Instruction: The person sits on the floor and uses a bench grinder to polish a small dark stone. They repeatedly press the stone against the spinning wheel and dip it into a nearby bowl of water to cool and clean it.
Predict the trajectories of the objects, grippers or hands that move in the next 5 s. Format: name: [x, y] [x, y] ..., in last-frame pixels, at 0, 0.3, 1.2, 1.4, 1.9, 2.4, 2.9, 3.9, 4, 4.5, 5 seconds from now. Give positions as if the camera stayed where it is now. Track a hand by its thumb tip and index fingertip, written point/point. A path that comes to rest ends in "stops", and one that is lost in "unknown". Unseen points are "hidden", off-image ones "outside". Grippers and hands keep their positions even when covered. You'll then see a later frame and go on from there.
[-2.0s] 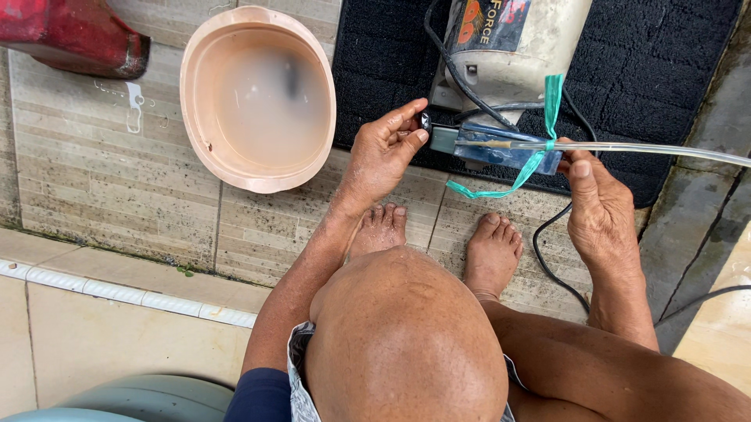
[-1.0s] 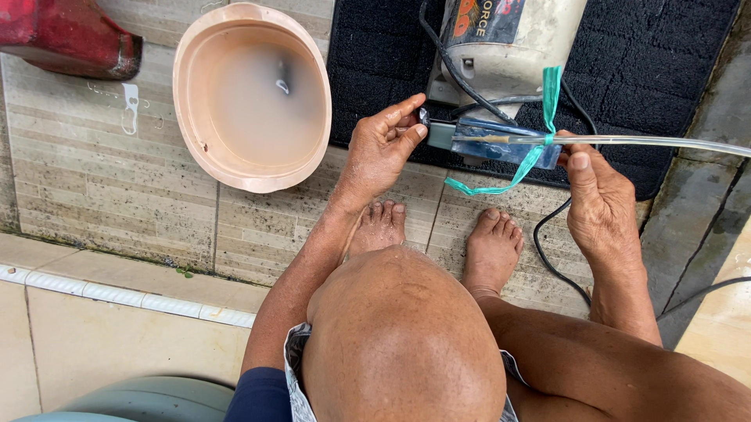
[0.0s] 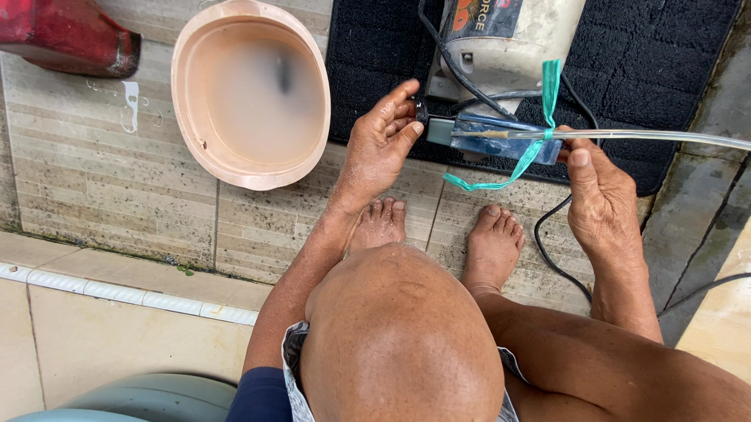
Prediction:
small dark stone: [420, 111] [423, 116] [423, 116] [424, 115] [424, 114] [423, 115] [423, 114] [423, 118] [421, 120] [263, 97] [252, 96]
left hand: [420, 126]/[413, 85] [421, 132]/[420, 96] [422, 131]/[419, 96] [422, 130]/[421, 96] [423, 131]/[421, 97] [423, 131]/[421, 96] [423, 130]/[420, 96] [421, 133]/[420, 99] [419, 132]/[419, 97] [288, 110]/[269, 88] [263, 88]/[251, 75]

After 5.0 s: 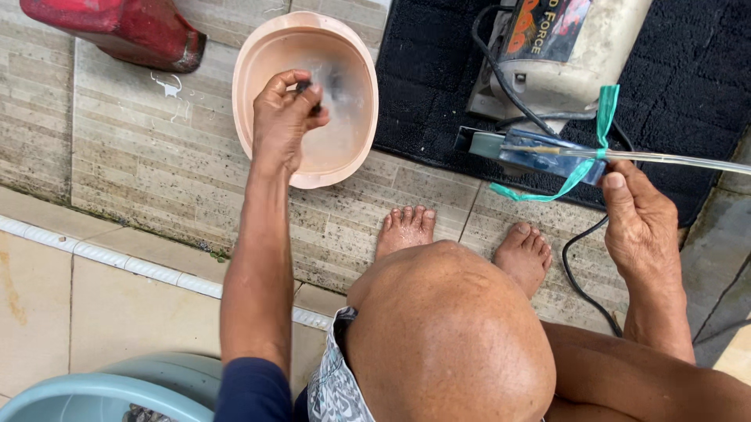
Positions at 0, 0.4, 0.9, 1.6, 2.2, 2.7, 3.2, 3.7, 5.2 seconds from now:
small dark stone: [309, 96] [379, 154] [385, 149] [402, 149] [417, 156] [422, 137] [461, 130] [464, 136] [467, 135]
left hand: [320, 90]/[310, 77] [374, 156]/[375, 117] [379, 159]/[390, 122] [388, 158]/[402, 130] [399, 144]/[425, 135] [411, 141]/[425, 109] [458, 139]/[466, 114] [462, 144]/[467, 122] [465, 143]/[470, 121]
right hand: [612, 178]/[601, 162] [616, 178]/[605, 156] [638, 182]/[613, 159] stops

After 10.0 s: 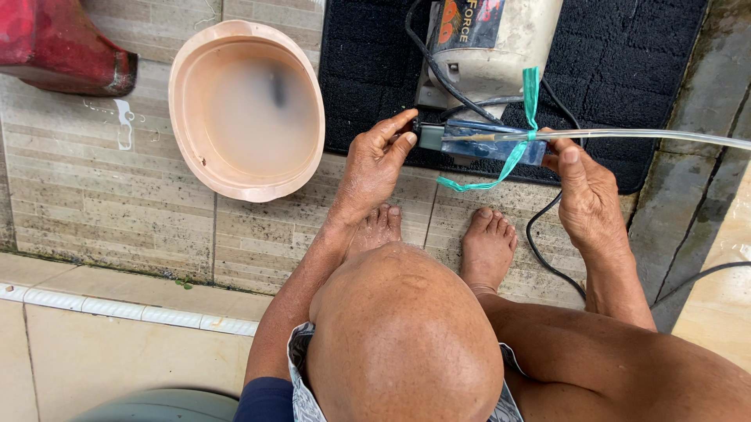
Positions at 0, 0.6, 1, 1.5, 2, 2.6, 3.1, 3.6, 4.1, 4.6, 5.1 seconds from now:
small dark stone: [413, 127] [267, 122] [271, 135] [323, 148] [330, 142] [382, 128] [404, 121] [411, 125] stops
left hand: [412, 136]/[416, 113] [273, 134]/[276, 118] [265, 122]/[265, 115] [289, 146]/[321, 127] [323, 149]/[326, 119] [375, 134]/[382, 107] [403, 131]/[406, 110] [410, 134]/[411, 115] stops

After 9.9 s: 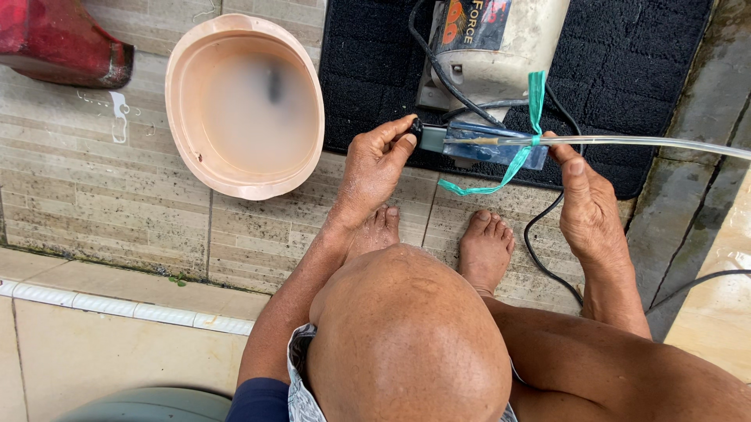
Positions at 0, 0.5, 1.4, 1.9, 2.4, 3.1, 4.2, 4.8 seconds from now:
small dark stone: [415, 128] [306, 106] [297, 139] [310, 171] [302, 173] [311, 197] [307, 195] [312, 186]
left hand: [411, 137]/[416, 118] [307, 110]/[304, 84] [262, 130]/[293, 119] [304, 181]/[301, 138] [298, 186]/[296, 146] [297, 228]/[313, 159] [282, 221]/[323, 168] [295, 213]/[316, 156]
right hand: [572, 160]/[543, 141] [577, 159]/[550, 140] [579, 161]/[544, 132] [581, 158]/[558, 130] [580, 155]/[551, 129] stops

